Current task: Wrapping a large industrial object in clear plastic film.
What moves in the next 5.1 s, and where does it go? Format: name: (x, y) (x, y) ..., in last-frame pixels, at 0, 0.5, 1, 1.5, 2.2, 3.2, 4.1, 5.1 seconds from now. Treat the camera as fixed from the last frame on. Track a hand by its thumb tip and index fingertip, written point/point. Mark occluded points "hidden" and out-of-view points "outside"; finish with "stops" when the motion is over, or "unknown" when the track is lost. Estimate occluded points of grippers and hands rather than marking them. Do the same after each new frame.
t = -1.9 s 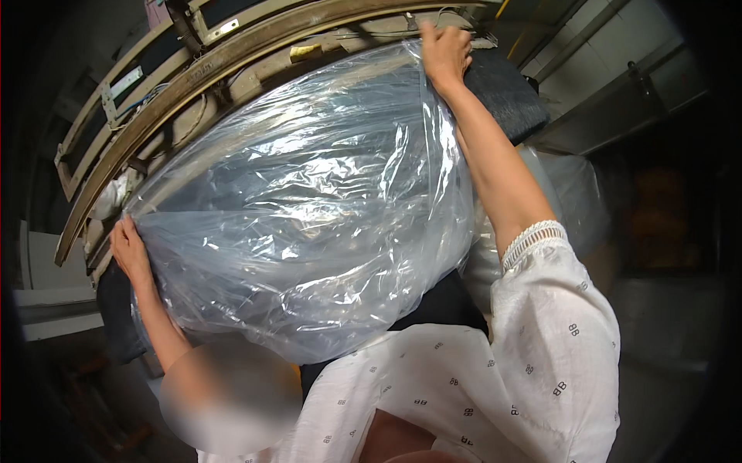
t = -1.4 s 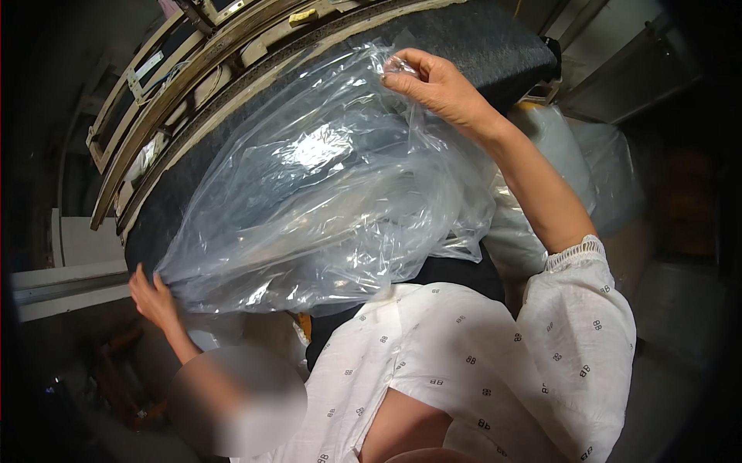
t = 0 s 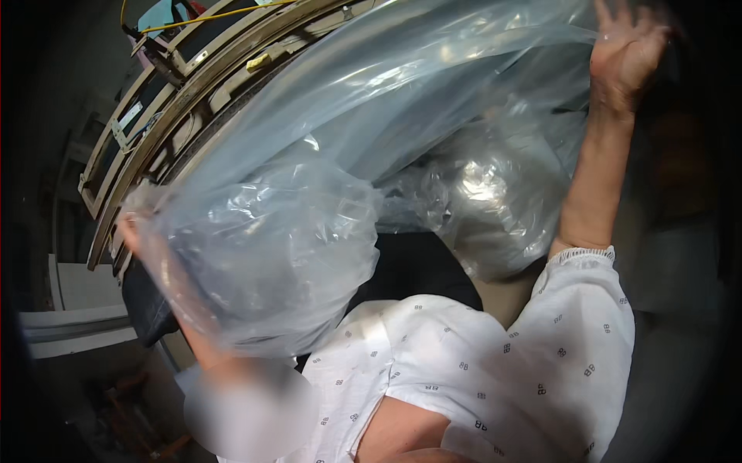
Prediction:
large clear plastic bag: (336, 162) (344, 172) (307, 192) (251, 268) (322, 224) (286, 199) (327, 203) (320, 207)
left hand: (142, 217)/(142, 213) (131, 347)/(129, 346) (118, 327)/(114, 327) (119, 291)/(118, 289) (119, 264)/(120, 262) (117, 274)/(118, 273) (126, 329)/(124, 328) (114, 367)/(111, 365)
right hand: (608, 31)/(590, 13) (453, 40)/(454, 24) (432, 37)/(429, 24) (376, 127)/(378, 139) (548, 116)/(530, 88) (385, 224)/(391, 205) (472, 50)/(472, 40) (375, 58)/(375, 50)

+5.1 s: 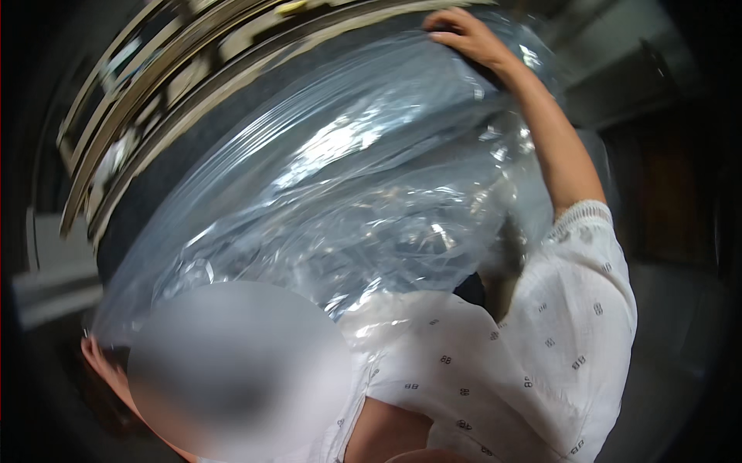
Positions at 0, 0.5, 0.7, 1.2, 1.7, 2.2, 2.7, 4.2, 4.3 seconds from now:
large clear plastic bag: (342, 191) (242, 267) (229, 264) (268, 219) (292, 196) (263, 201) (237, 208) (343, 167) (346, 166)
left hand: (90, 339)/(86, 336) (100, 334)/(100, 329) (84, 327)/(84, 320) (78, 260)/(81, 259) (94, 221)/(94, 220) (86, 244)/(91, 240) (84, 248)/(88, 243) (168, 152)/(164, 138) (177, 148)/(172, 137)
right hand: (439, 38)/(439, 30) (474, 12)/(471, 9) (494, 5)/outside outside outside outside outside (441, 100)/(441, 66) (447, 95)/(448, 62)

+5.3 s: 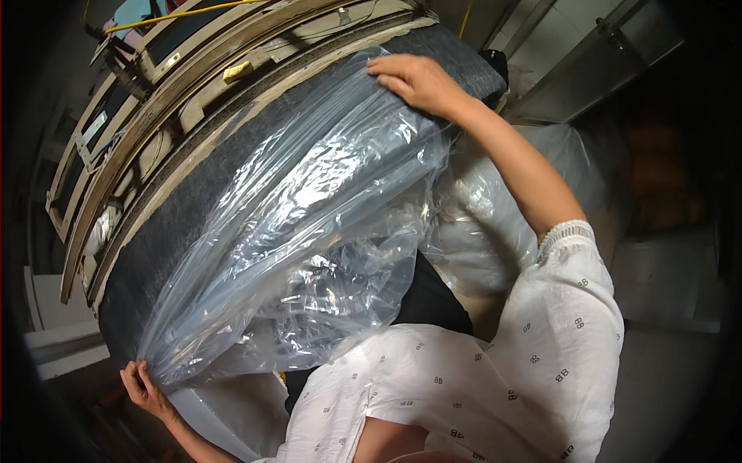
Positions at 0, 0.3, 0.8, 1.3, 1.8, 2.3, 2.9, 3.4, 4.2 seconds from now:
large clear plastic bag: (307, 226) (314, 239) (273, 221) (265, 222) (267, 216) (282, 238) (291, 258) (328, 257) (223, 370)
left hand: (139, 366)/(138, 366) (159, 369)/(159, 365) (106, 273)/(109, 269) (105, 256)/(107, 267) (103, 265)/(110, 269) (125, 277)/(115, 268) (365, 304)/(364, 290) (363, 330)/(373, 322) (333, 371)/(304, 352)
right hand: (383, 82)/(374, 66) (378, 48)/(374, 42) (368, 28)/(373, 27) (364, 27)/(380, 21) (381, 15)/(400, 17) (460, 86)/(458, 90) (405, 254)/(383, 247) (438, 107)/(385, 99) (181, 282)/(173, 271)

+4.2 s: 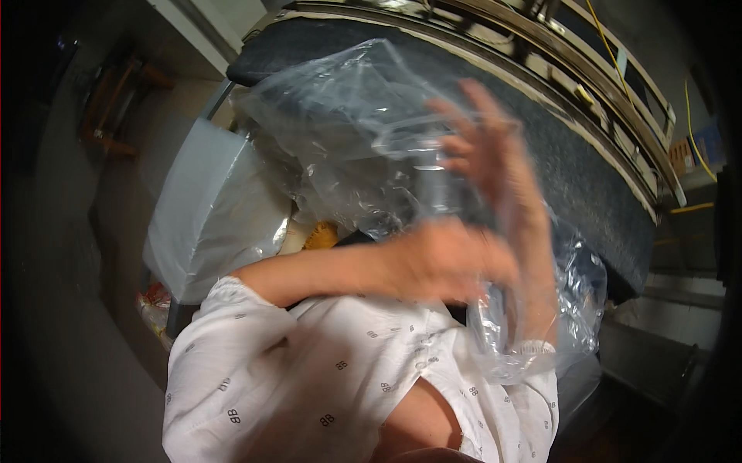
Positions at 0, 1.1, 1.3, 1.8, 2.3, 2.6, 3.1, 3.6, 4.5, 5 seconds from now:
large clear plastic bag: (400, 179) (333, 104) (380, 101) (442, 110) (485, 133) (501, 97) (507, 107) (491, 112) (485, 175) (404, 215)
left hand: (468, 294)/(495, 261) (425, 322)/(436, 330) (405, 324)/(409, 338) (402, 292)/(406, 302) (358, 145)/(389, 108) outside outside outside outside (260, 38)/(263, 35)
right hand: (522, 125)/(464, 97) outside outside outside (575, 36)/outside (670, 52)/outside (663, 76)/outside (652, 70)/outside (578, 97)/(481, 45) (533, 373)/(525, 363)

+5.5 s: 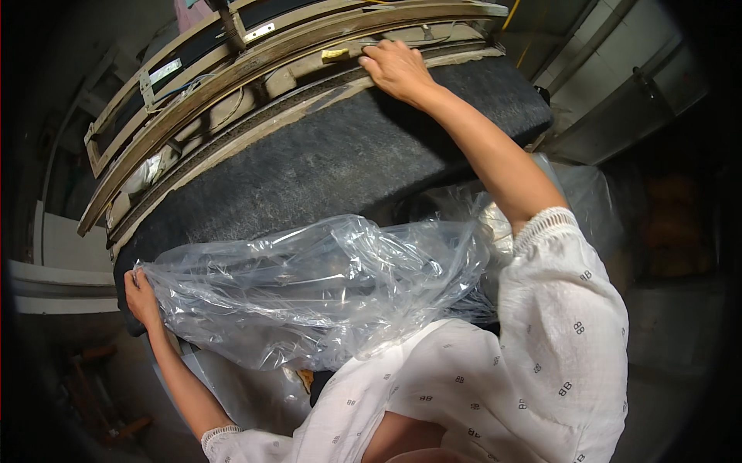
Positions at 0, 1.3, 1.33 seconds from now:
large clear plastic bag: (319, 289) (326, 309) (328, 309)
small yellow sponge: (335, 54) (496, 38) (495, 36)
right hand: (367, 60)/(370, 56) (490, 38)/(492, 31) (489, 37)/(489, 30)

